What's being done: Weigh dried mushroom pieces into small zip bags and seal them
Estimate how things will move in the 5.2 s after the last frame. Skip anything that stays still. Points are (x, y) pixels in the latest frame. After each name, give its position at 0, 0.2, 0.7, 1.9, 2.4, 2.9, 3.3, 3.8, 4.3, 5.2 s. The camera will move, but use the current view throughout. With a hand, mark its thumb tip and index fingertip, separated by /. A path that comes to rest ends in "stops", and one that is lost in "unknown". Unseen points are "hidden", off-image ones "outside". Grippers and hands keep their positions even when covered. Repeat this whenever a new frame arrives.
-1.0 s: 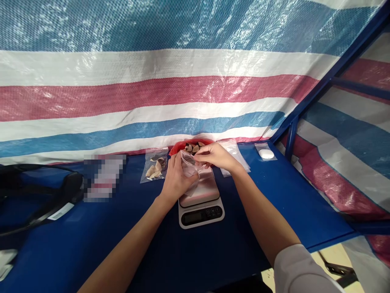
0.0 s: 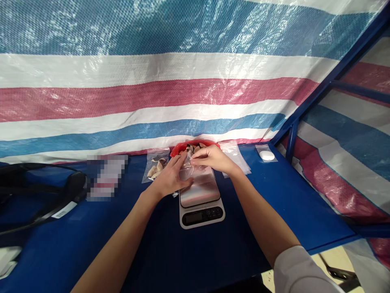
clear zip bag: (186, 171) (186, 171) (186, 172) (173, 165) (166, 162) (166, 162) (167, 163) (170, 164) (171, 166) (175, 169)
dried mushroom pieces: hidden hidden hidden hidden hidden hidden hidden (194, 153) (195, 152) (187, 155)
left hand: (191, 178)/(190, 151) (195, 183)/(191, 150) (198, 175)/(192, 153) (185, 157)/(179, 147) (179, 156)/(172, 146) (179, 156)/(173, 147) (180, 157)/(174, 147) (183, 159)/(179, 149) (185, 161)/(181, 149) (191, 166)/(190, 152)
right hand: (190, 163)/(191, 166) (188, 166)/(188, 164) (185, 167)/(185, 166) (204, 153)/(201, 152) (197, 150)/(191, 148) (192, 150)/(188, 147) (192, 151)/(192, 149) (193, 155)/(191, 151) (194, 154)/(192, 152) (184, 162)/(181, 159)

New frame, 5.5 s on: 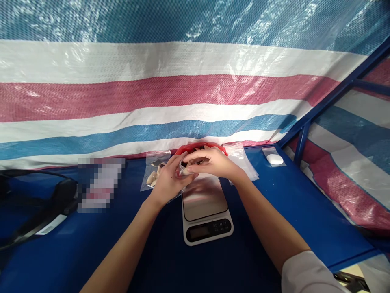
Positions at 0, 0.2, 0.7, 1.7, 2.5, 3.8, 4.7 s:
clear zip bag: (178, 178) (177, 179) (172, 174) (167, 173) (173, 175) (179, 177) (175, 176)
left hand: (197, 173)/(192, 155) (196, 173)/(190, 153) (187, 166)/(182, 152) (183, 165)/(178, 153) (189, 168)/(184, 154) (196, 173)/(192, 155) (190, 169)/(185, 152)
right hand: (187, 170)/(182, 165) (189, 170)/(183, 163) (198, 161)/(194, 159) (189, 157)/(188, 157) (193, 159)/(192, 160) (192, 166)/(189, 163) (201, 159)/(195, 160)

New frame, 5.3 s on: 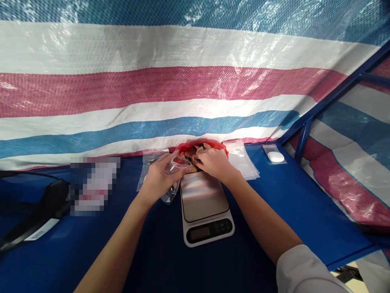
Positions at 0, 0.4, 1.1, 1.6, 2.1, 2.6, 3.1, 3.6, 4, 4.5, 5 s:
dried mushroom pieces: hidden hidden (195, 155) (187, 163) hidden hidden hidden hidden hidden hidden hidden
dried mushroom pieces: hidden hidden hidden hidden hidden hidden (206, 159) (203, 158) (197, 156) (184, 166) hidden
left hand: (188, 169)/(182, 150) (189, 168)/(183, 151) (188, 168)/(183, 150) (195, 173)/(190, 153) (193, 172)/(188, 150) (190, 168)/(184, 150) (190, 169)/(185, 150) (191, 170)/(185, 150) (193, 172)/(188, 152) (195, 173)/(193, 156) (192, 171)/(187, 149)
right hand: (195, 159)/(198, 161) (194, 158)/(195, 160) (194, 156)/(194, 156) (188, 166)/(183, 163) (191, 165)/(183, 163) (213, 157)/(209, 161) (207, 159)/(205, 162) (205, 159)/(200, 159) (198, 159)/(195, 157) (186, 166)/(182, 167) (185, 170)/(184, 171)

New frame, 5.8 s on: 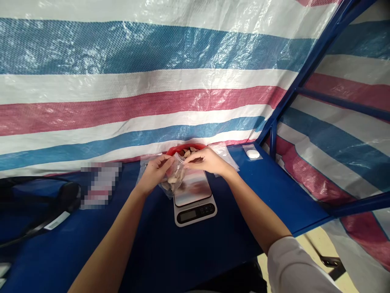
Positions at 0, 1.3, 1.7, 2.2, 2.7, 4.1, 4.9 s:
clear zip bag: (173, 176) (192, 180) (191, 178) (191, 178) (191, 178) (194, 181) (192, 175)
left hand: (177, 159)/(177, 165) (178, 182)/(179, 170) (167, 192)/(169, 181) (170, 195)/(168, 182) (170, 194)/(168, 182) (182, 183)/(184, 175) (197, 161)/(196, 162)
right hand: (185, 168)/(181, 166) (209, 169)/(207, 166) (219, 178)/(215, 172) (218, 183)/(214, 173) (218, 183)/(213, 173) (210, 175)/(208, 169) (202, 161)/(197, 156)

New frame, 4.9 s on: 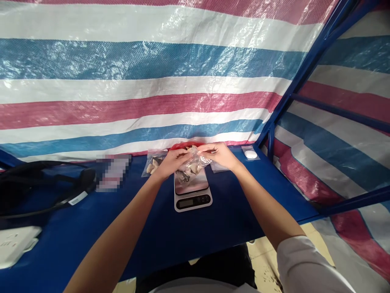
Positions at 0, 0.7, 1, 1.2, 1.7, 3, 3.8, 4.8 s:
clear zip bag: (191, 167) (192, 172) (192, 173) (192, 175) stops
left hand: (195, 154)/(195, 156) (191, 153)/(191, 156) (189, 155)/(188, 159) (188, 158)/(187, 161) (184, 161)/(183, 163) (183, 161)/(181, 164) (183, 161)/(182, 162) (187, 162)/(185, 163)
right hand: (200, 155)/(196, 151) (199, 153)/(198, 154) (200, 155)/(199, 157) (201, 157)/(200, 158) (200, 157)/(200, 158) (199, 158)/(199, 160) (199, 158)/(198, 160) (197, 160)/(197, 161)

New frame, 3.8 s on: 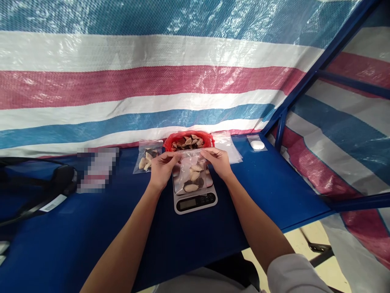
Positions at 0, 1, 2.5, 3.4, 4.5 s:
left hand: (182, 155)/(180, 157) (187, 157)/(185, 158) (191, 159)/(188, 158) (198, 155)/(195, 154) (195, 155)/(192, 158)
right hand: (201, 152)/(200, 153) (200, 154)/(198, 155) (196, 158)/(196, 158) (202, 154)/(199, 154) (200, 153)/(199, 155)

